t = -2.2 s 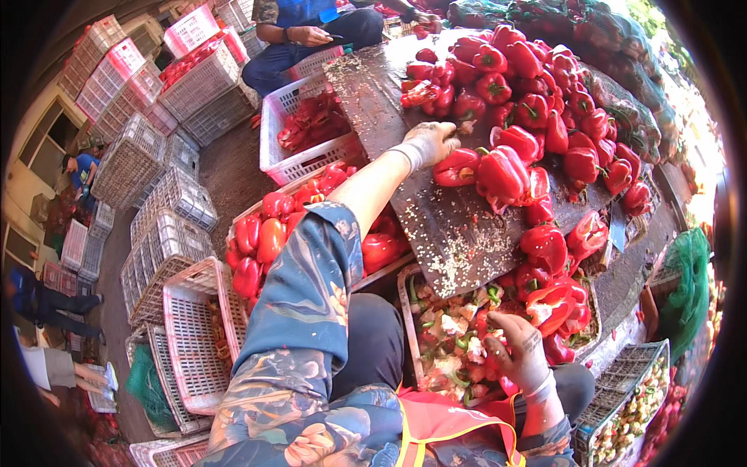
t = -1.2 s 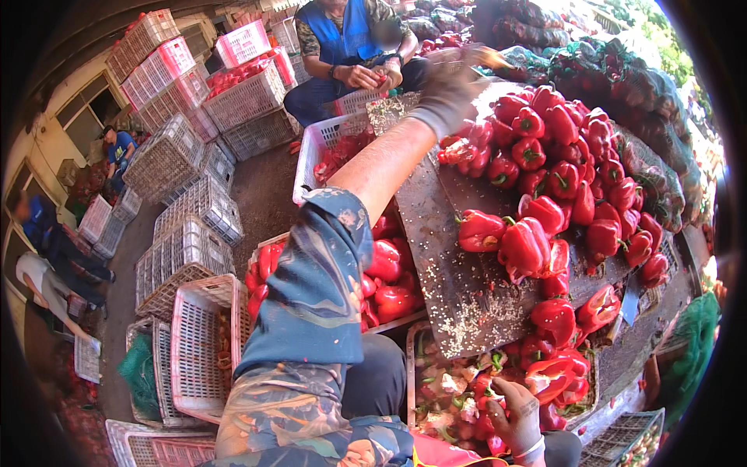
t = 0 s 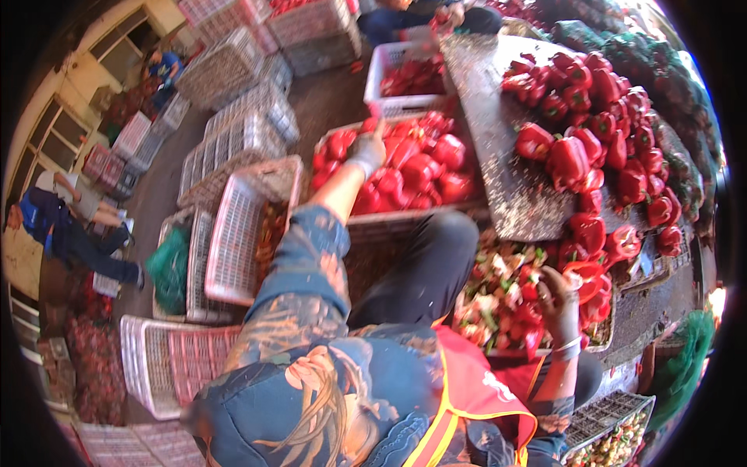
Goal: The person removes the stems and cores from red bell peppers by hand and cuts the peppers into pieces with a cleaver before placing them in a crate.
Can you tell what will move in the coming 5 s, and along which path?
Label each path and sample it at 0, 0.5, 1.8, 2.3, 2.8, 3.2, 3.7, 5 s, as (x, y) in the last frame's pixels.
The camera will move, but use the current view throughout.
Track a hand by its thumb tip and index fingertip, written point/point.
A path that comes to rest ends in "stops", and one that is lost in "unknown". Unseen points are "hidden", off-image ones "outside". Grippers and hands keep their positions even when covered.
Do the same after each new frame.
pink plastic crate: (204, 362) (204, 362) (235, 364) (240, 371) (227, 359) stops
white crate with pepper scraps: (251, 231) (251, 231) (251, 231) (251, 231) (256, 248) (268, 244) (248, 251) hidden
left hand: (383, 146)/(385, 130) (353, 239)/(350, 218) (275, 333)/(266, 328) (270, 353)/(263, 346) (255, 265)/(246, 256) (219, 259)/(206, 249) (209, 290)/(205, 293) (367, 225)/(365, 206)
right hand: (540, 288)/(546, 271) (574, 286)/(570, 272) (578, 298)/(581, 280) (573, 288)/(570, 273) (574, 290)/(575, 274) (586, 301)/(588, 288) (584, 301)/(586, 289) (573, 273)/(577, 263)

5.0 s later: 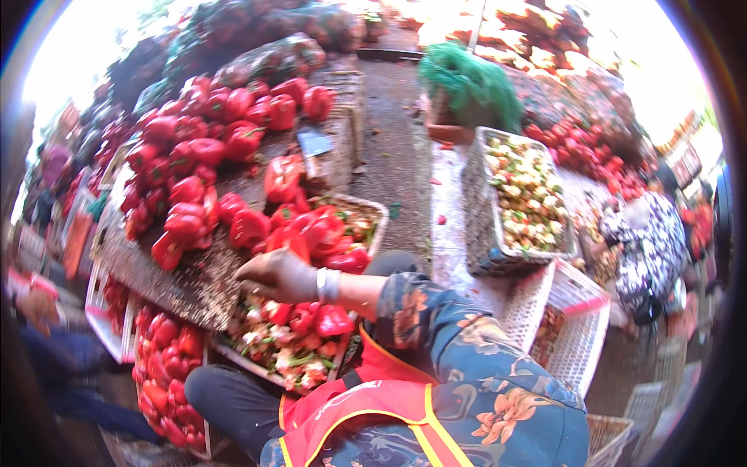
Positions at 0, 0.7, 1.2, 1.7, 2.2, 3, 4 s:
left hand: (215, 415)/(200, 411) (244, 347)/(237, 337) (286, 458)/(268, 455) outside outside outside outside
right hand: (245, 287)/(238, 278) (263, 293)/(265, 287) (291, 282)/(279, 281) (290, 277)/(279, 277) (294, 278)/(283, 278) (290, 277)/(281, 277) (293, 296)/(285, 296)

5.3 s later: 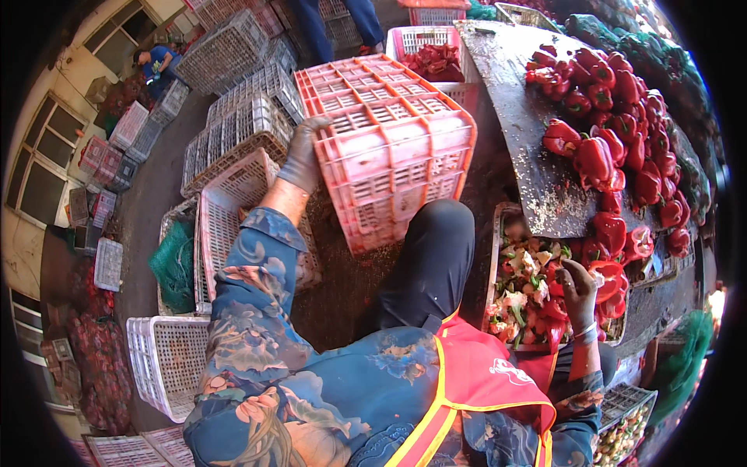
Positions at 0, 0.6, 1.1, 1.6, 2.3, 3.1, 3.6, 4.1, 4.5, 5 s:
pink plastic crate: (388, 146) (326, 162) (326, 162) (326, 162) (326, 162) (358, 148) (387, 155) (395, 146) (421, 155) (422, 159)
red pepper scrap: (399, 140) (399, 140) (400, 139) (357, 162) (274, 211) hidden hidden hidden hidden hidden
left hand: (326, 122)/(335, 112) (461, 168)/(461, 161) (398, 154)/(398, 147) (442, 145)/(445, 142) (261, 195)/(269, 194) (432, 166)/(426, 171) (385, 247)/(393, 207) (406, 185)/(390, 176) (441, 197)/(428, 190) (551, 233)/(555, 216)
right hand: (565, 271)/(565, 259) (558, 267)/(561, 250) (554, 277)/(560, 262) (556, 269)/(561, 256) (556, 259)/(557, 250) (557, 262)/(558, 253) (555, 265)/(557, 253) (553, 263)/(555, 254) (563, 262)/(566, 250) (598, 272)/(614, 266)

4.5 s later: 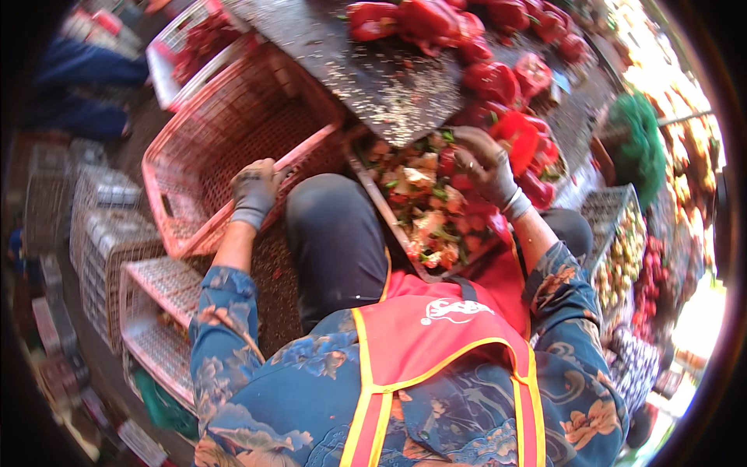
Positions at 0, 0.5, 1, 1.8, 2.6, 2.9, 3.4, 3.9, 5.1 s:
split red bell pepper: (515, 138) (504, 132) (491, 153) (490, 164) (469, 171) (480, 177) (480, 187) (473, 166) (479, 91)
pepper core with green stem: hidden hidden hidden hidden hidden (485, 97) (433, 79) stops
left hand: (289, 169)/(272, 172) (429, 140)/(423, 114) (473, 184)/(483, 159) (470, 170)/(473, 145) (461, 178)/(462, 169) (373, 115)/(379, 109) (457, 186)/(476, 143) (468, 209)/(463, 183) (473, 201)/(473, 164)
right hand: (463, 153)/(459, 136) (509, 133)/(524, 116) (496, 150)/(492, 126) (504, 185)/(498, 162) (458, 157)/(458, 141) (511, 111)/(506, 80) (479, 181)/(471, 158) (468, 180)/(484, 148) (573, 110)/(563, 69)

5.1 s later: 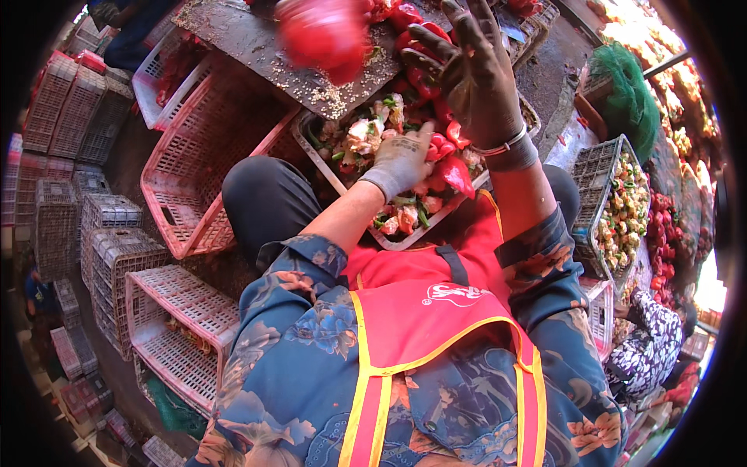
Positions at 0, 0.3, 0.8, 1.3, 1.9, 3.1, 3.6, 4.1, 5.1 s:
split red bell pepper: (323, 33) (220, 160) stops
split red bell pepper: (441, 146) (416, 117) (421, 124) (426, 140) (429, 153) hidden hidden hidden hidden
split red bell pepper: hidden hidden hidden hidden hidden (415, 125) (410, 123) (421, 142) (445, 145)
left hand: (432, 164)/(426, 128) (391, 114)/(396, 103) (420, 148)/(416, 110) (424, 166)/(426, 136) (419, 120)/(419, 125) (408, 113)/(419, 121) (396, 107)/(403, 104) (415, 162)/(408, 145) (445, 159)/(437, 149)
right hand: (465, 24)/outside (448, 117)/(461, 86) (432, 119)/(421, 109) (417, 138)/(419, 113) (430, 130)/(427, 120) (442, 152)/(428, 126) (435, 129)/(440, 101) (432, 136)/(426, 118) (441, 135)/(443, 130)

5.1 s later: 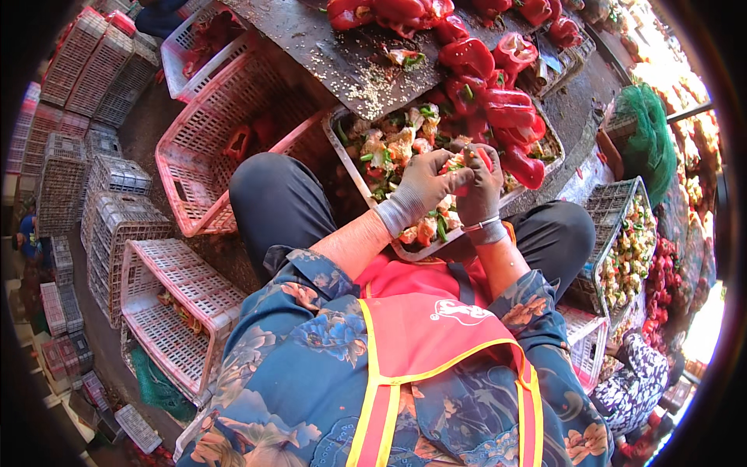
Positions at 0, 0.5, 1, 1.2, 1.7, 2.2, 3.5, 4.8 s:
split red bell pepper: (473, 161) (447, 183) (276, 103) hidden hidden hidden hidden hidden
red bell pepper piece: hidden hidden (465, 156) (469, 134) (279, 55) hidden hidden hidden
split red bell pepper: hidden hidden hidden hidden (476, 127) (461, 135) (457, 145) hidden
split red bell pepper: (509, 110) (509, 110) (509, 110) (509, 110) (509, 110) (509, 110) (509, 110) (498, 141)
left hand: (471, 174)/(464, 163) (429, 132)/(437, 139) (439, 143)/(434, 129) (442, 148)/(436, 135) (292, 74)/(307, 69) (457, 170)/(461, 139) (460, 168)/(449, 148) (432, 123)/(431, 124)
right hand: (470, 150)/(472, 145) (445, 166)/(453, 155) (483, 162)/(480, 154) (484, 153)/(479, 148) (485, 137)/(496, 128) (459, 157)/(470, 137) (470, 138)/(472, 125) (519, 127)/(515, 118)

